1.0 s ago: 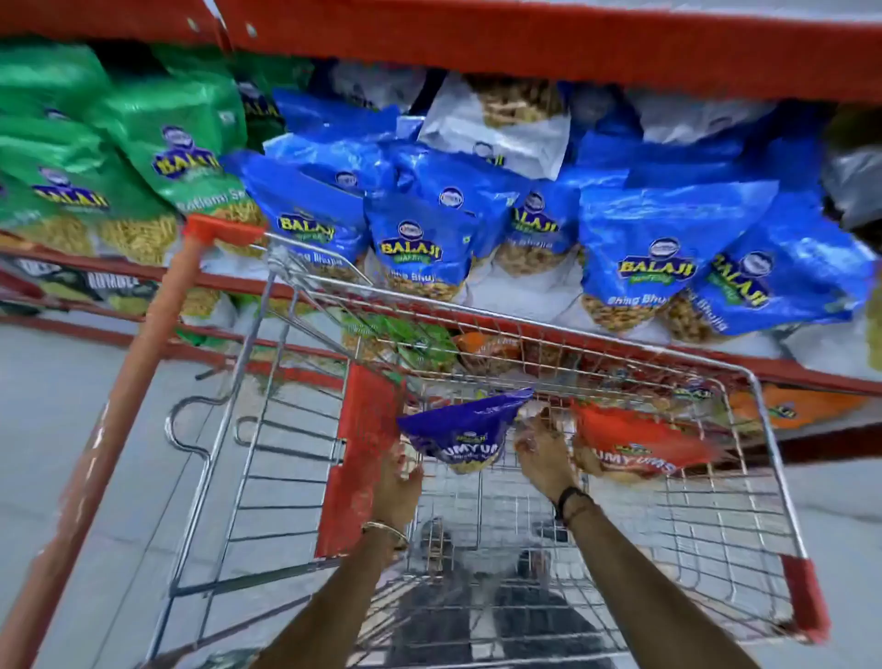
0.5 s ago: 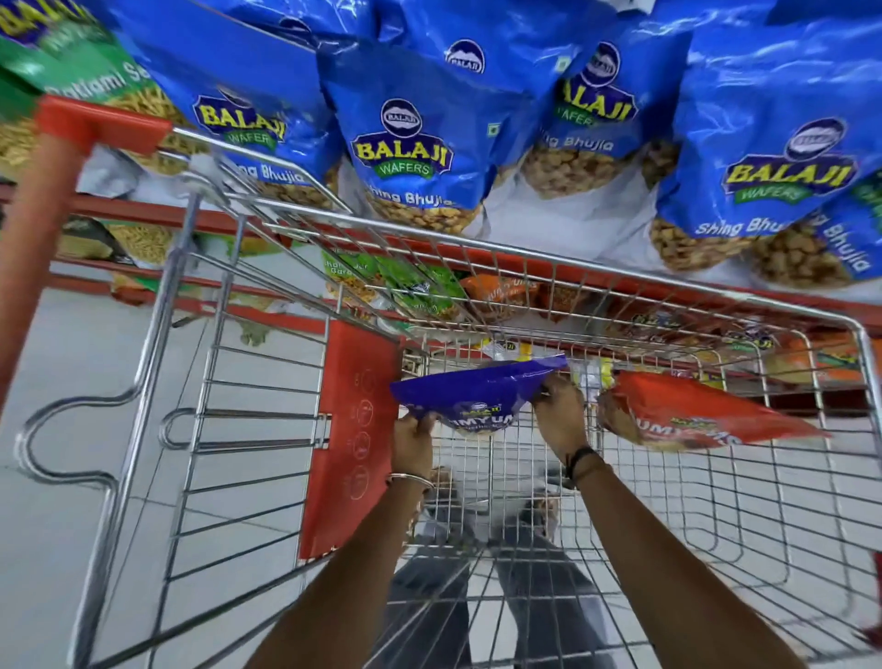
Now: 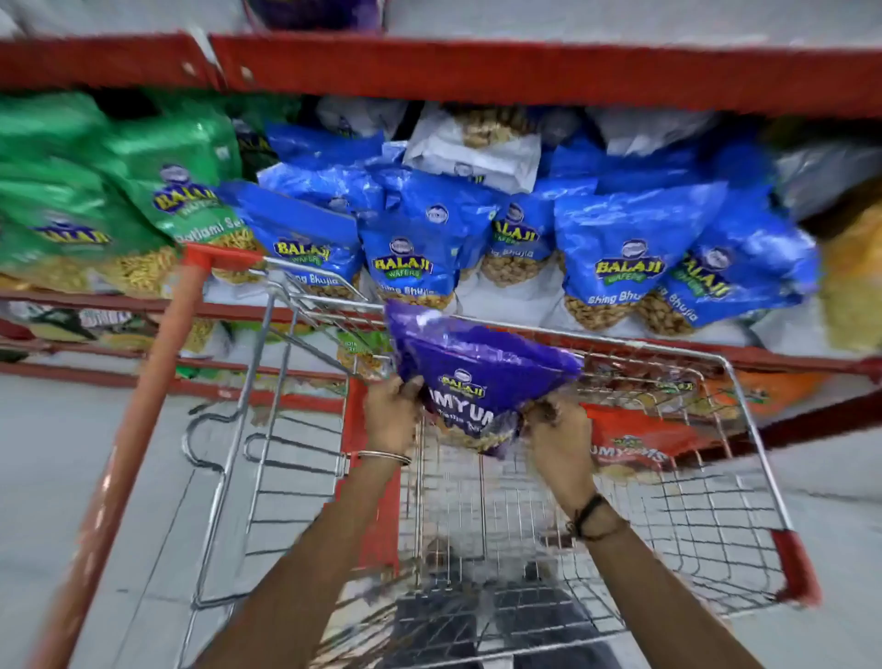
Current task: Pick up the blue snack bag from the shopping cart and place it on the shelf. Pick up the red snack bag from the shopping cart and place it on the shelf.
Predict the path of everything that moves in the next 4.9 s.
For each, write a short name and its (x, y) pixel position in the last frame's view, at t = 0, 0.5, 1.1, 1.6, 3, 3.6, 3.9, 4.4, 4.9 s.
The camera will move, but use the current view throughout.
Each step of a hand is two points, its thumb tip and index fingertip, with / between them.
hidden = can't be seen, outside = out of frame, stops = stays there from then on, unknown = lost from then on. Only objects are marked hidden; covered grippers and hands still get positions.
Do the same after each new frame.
dark blue Numyums snack bag: (473, 379) outside outside outside outside stops
red Numyums snack bag: (637, 440) (637, 440) (637, 440) (637, 440) (637, 440) (617, 440) (615, 442) (678, 370) outside
left hand: (418, 382)/(423, 395) outside outside outside (568, 321)/(561, 292) (573, 452)/(578, 431) (565, 437)/(572, 437) (617, 363)/(622, 365) outside
right hand: (530, 403)/(518, 397) (766, 10)/(803, 1) outside outside (680, 388)/(650, 400) (670, 460)/(664, 443) (674, 458)/(671, 449) (749, 389)/(766, 404) outside

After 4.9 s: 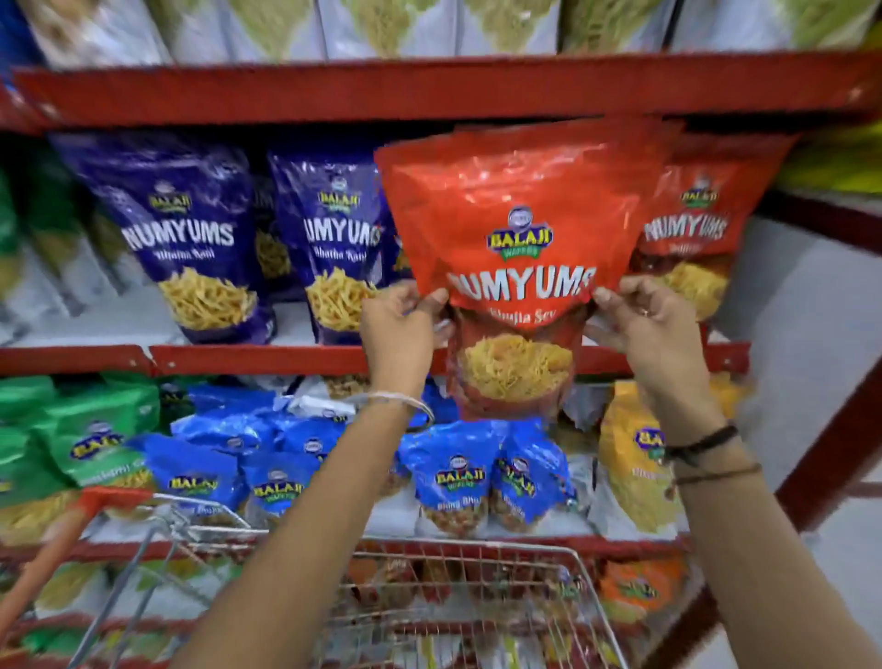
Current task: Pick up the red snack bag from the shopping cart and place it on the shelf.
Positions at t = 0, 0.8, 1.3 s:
red Numyums snack bag: (521, 269) (513, 218) (515, 219)
left hand: (442, 294)/(445, 296) (457, 228)/(464, 234) (454, 244)/(461, 235)
right hand: (596, 290)/(608, 297) (559, 234)/(556, 231) (569, 240)/(542, 260)

